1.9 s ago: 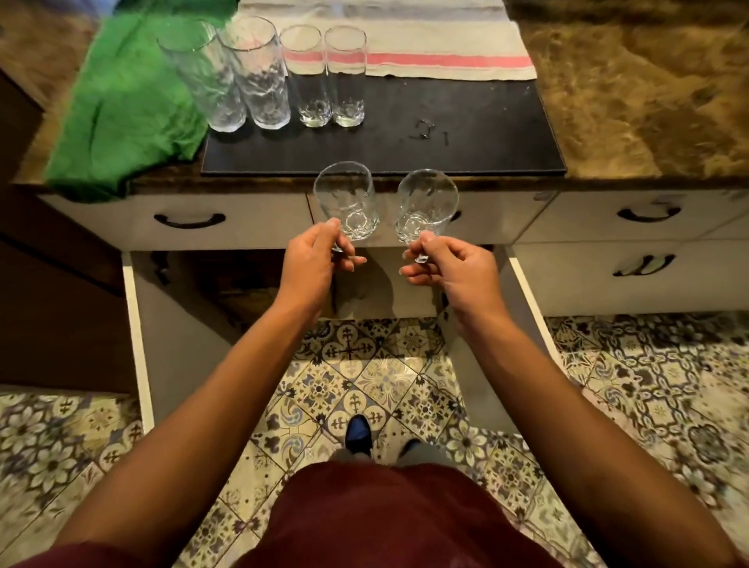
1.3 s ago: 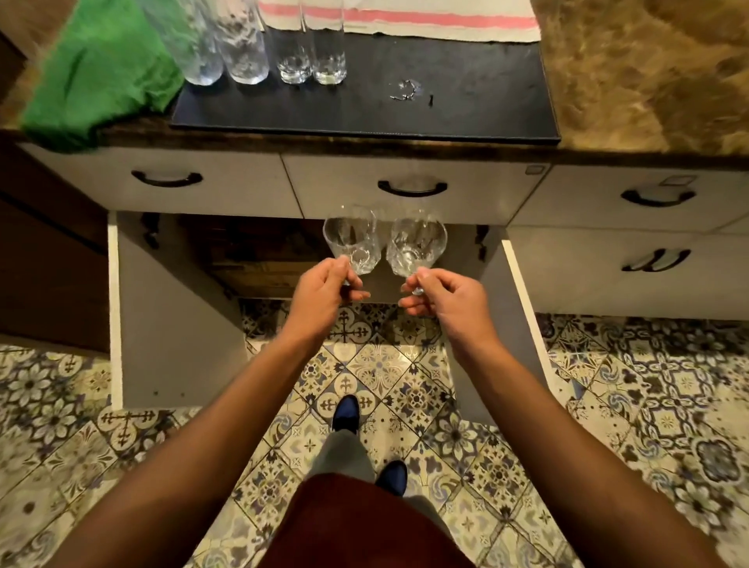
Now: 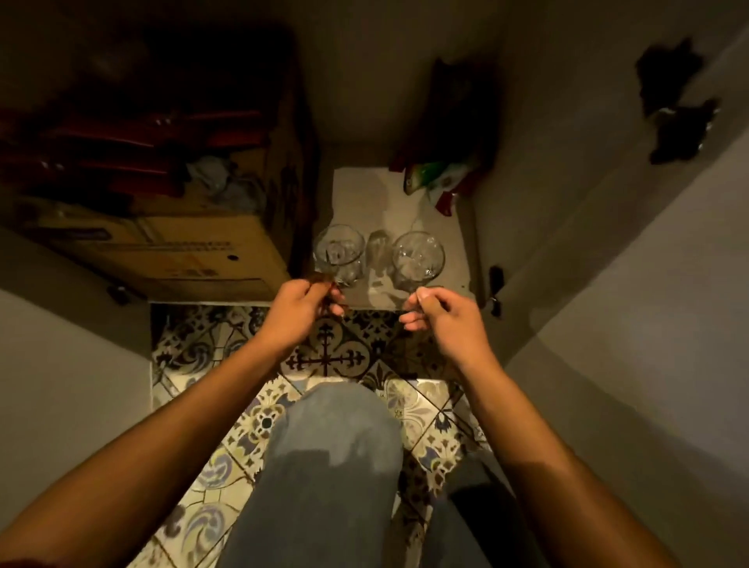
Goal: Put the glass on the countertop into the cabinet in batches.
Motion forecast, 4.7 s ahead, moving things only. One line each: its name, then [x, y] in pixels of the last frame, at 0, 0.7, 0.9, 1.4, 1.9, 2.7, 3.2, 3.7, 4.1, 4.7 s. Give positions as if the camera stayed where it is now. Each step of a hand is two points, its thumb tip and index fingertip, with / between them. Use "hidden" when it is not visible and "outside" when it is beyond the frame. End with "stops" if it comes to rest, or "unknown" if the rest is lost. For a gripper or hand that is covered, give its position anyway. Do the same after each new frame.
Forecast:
clear glass mug with handle: [339, 254] [347, 290] [354, 277] [367, 260] [375, 256] stops
clear glass mug with handle: [417, 260] [430, 290] [425, 283] [416, 260] [406, 251] [406, 258] stops
left hand: [324, 282]/[338, 299] [334, 303]/[343, 326] [343, 299]/[355, 303] [361, 287]/[368, 287] [378, 287]/[376, 282] [376, 298]/[379, 283] [370, 288]/[374, 282] [370, 290]/[371, 283] [372, 286]/[372, 282] [356, 278]/[346, 268]
right hand: [421, 292]/[408, 304] [438, 311]/[424, 322] [432, 308]/[420, 314] [416, 289]/[408, 286] [406, 273]/[413, 274] [408, 283]/[404, 279] [404, 280]/[400, 282] [401, 281]/[401, 281] [403, 278]/[403, 281] [412, 271]/[426, 249]

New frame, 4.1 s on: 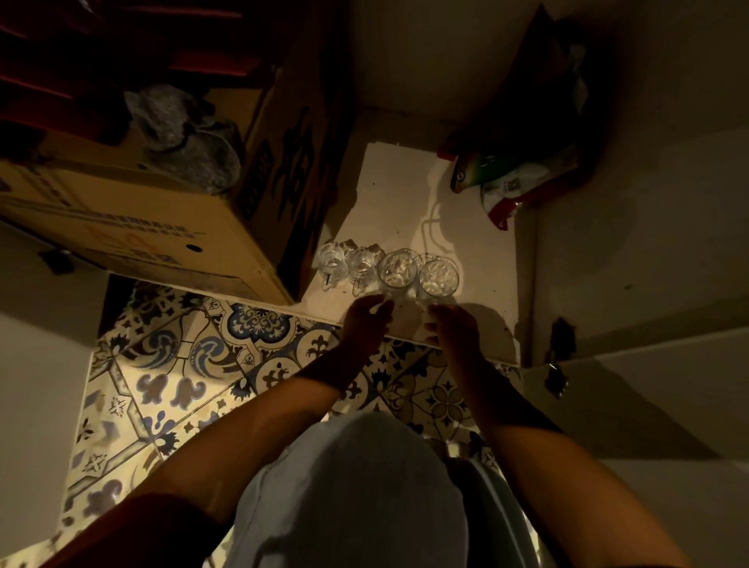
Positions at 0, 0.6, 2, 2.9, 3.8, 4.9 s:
left hand: [388, 310]/[389, 304] [366, 312]/[356, 291] unknown
right hand: [430, 309]/[429, 312] [451, 317]/[476, 286] unknown

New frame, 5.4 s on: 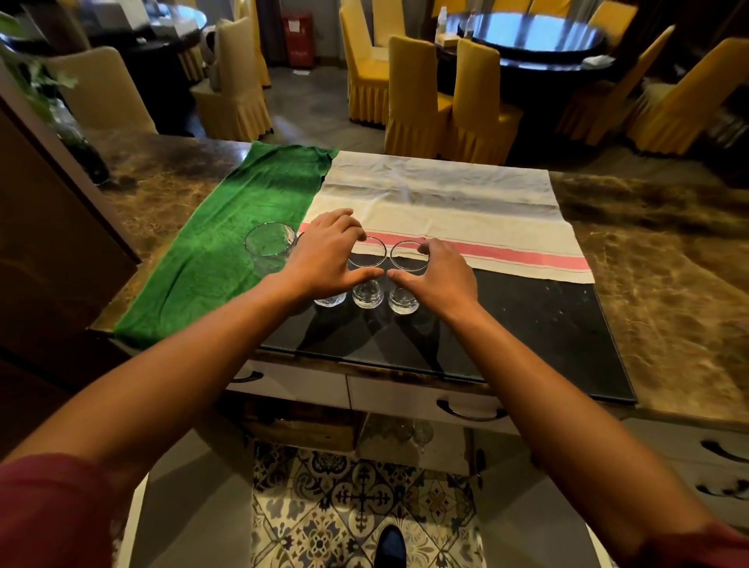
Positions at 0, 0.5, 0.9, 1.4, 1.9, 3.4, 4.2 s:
slim smooth glass: [367, 273] [367, 260] [351, 309] [342, 393] [404, 511] [433, 480] [433, 495]
slim smooth glass: [406, 276] [413, 263] [410, 323] [428, 416] [505, 564] [489, 497] [479, 514]
left hand: [383, 271]/[360, 238] [379, 261]/[362, 223] [360, 315]/[347, 268] [352, 406]/[341, 351] [431, 554]/[405, 481] [449, 503]/[438, 464] [448, 523]/[440, 487]
right hand: [385, 267]/[417, 245] [385, 253]/[425, 226] [376, 317]/[422, 287] [402, 418]/[445, 377] outside/[517, 529] [479, 512]/[498, 482] [471, 527]/[486, 505]

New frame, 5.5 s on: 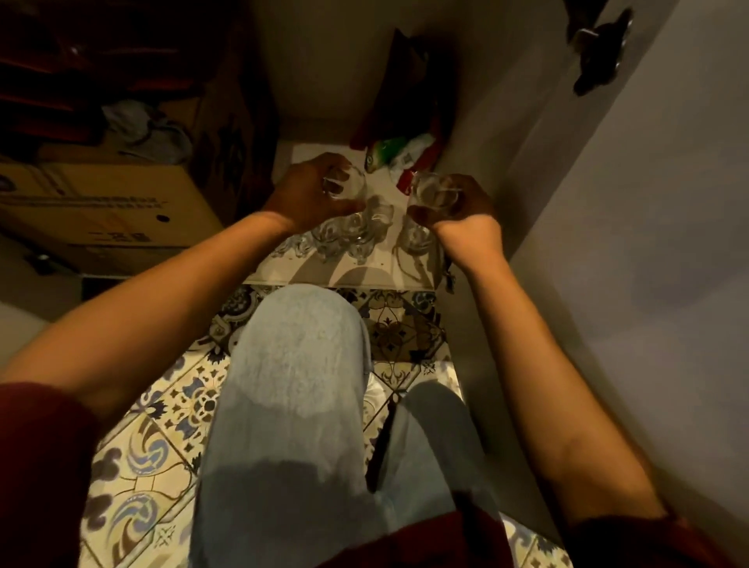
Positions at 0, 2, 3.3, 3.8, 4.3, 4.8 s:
slim smooth glass: [346, 201] [389, 224] [389, 225] [388, 225] [388, 235] [388, 235]
slim smooth glass: [428, 211] hidden [418, 234] stops
left hand: [361, 209]/[346, 169] [386, 229]/[395, 222] [400, 235]/[389, 213] [398, 236]/[393, 212] [372, 214]/[362, 202] [308, 200]/[304, 181]

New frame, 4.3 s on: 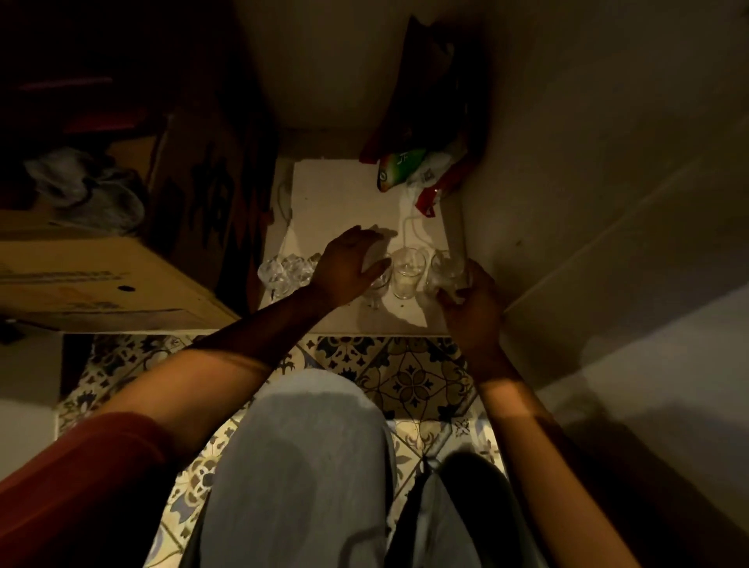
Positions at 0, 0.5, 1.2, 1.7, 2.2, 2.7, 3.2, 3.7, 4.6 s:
left hand: [390, 262]/[377, 242] [307, 262]/[302, 232] [208, 296]/[200, 298] unknown
right hand: [434, 291]/[458, 263] [431, 308]/[454, 268] [439, 343]/[494, 293] unknown

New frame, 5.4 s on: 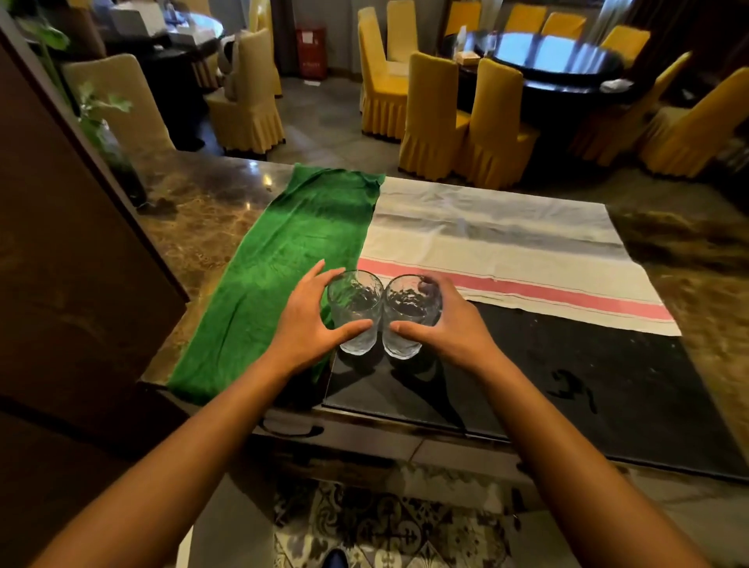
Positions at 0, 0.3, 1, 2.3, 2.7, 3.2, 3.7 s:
large textured glass tumbler: [356, 310] [357, 320] [407, 348] outside outside outside [447, 548]
large textured glass tumbler: [408, 315] [414, 321] [508, 352] outside outside outside outside
left hand: [370, 323]/[344, 272] [379, 325]/[351, 279] [442, 352]/[398, 295] outside outside outside outside/[446, 524]
right hand: [390, 328]/[415, 275] [398, 330]/[420, 283] [507, 364]/[534, 309] outside outside outside outside/[548, 558]

